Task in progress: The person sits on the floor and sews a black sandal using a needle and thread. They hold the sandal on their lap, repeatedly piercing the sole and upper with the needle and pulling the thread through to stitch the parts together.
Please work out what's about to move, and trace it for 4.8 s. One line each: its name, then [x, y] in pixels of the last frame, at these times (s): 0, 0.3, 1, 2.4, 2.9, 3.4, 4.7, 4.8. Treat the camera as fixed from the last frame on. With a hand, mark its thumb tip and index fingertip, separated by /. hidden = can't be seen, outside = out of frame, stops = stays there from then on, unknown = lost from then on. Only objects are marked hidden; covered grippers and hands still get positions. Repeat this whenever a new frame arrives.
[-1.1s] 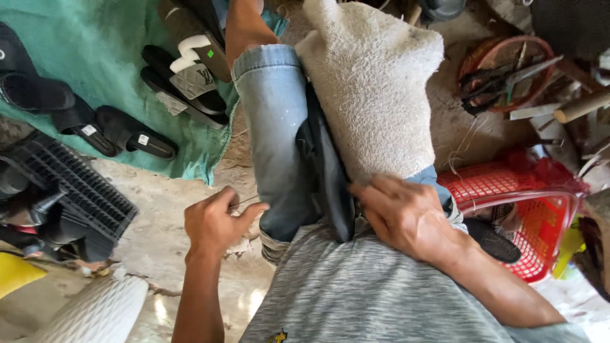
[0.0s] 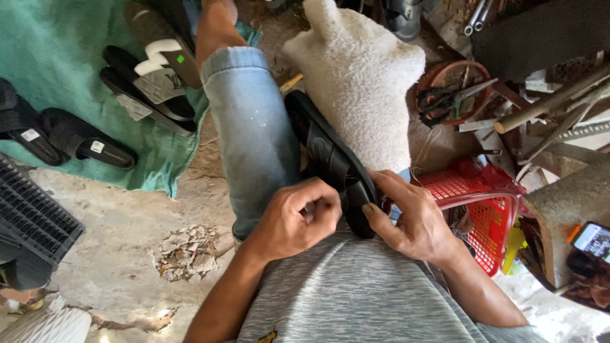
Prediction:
black cross-strap sandal: [334, 164] [335, 156] [337, 159] [342, 158] [342, 158] [339, 157] [372, 166] [376, 164]
sewing needle with thread: hidden [331, 197] [342, 174] [299, 204] [307, 190] hidden [419, 180] [420, 174]
left hand: [344, 209]/[340, 209] [339, 208]/[324, 230] [335, 172]/[338, 168] [314, 205]/[316, 217] [332, 195]/[333, 207] [342, 193]/[345, 195] [390, 217]/[404, 180] [396, 206]/[405, 173]
right hand: [364, 205]/[359, 176] [367, 202]/[356, 170] [374, 201]/[366, 186] [406, 168]/[402, 153] [391, 215]/[387, 164] [369, 215]/[387, 207] [422, 204]/[401, 217] [424, 201]/[405, 215]

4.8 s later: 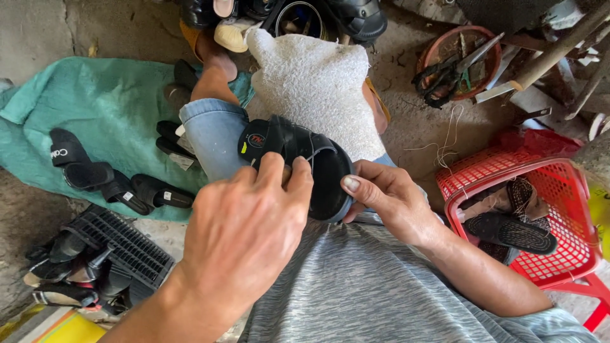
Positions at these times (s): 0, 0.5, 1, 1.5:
black cross-strap sandal: [297, 157] [300, 141] [303, 142] [281, 164]
sewing needle with thread: [311, 157] [296, 169] [282, 180] [270, 189]
left hand: [291, 190]/[296, 159] [302, 163]/[303, 171] [311, 171]/[309, 176] [254, 220]/[264, 196]
right hand: [346, 181]/[344, 199] [353, 172]/[352, 191] [351, 174]/[357, 193] [297, 207]/[299, 170]

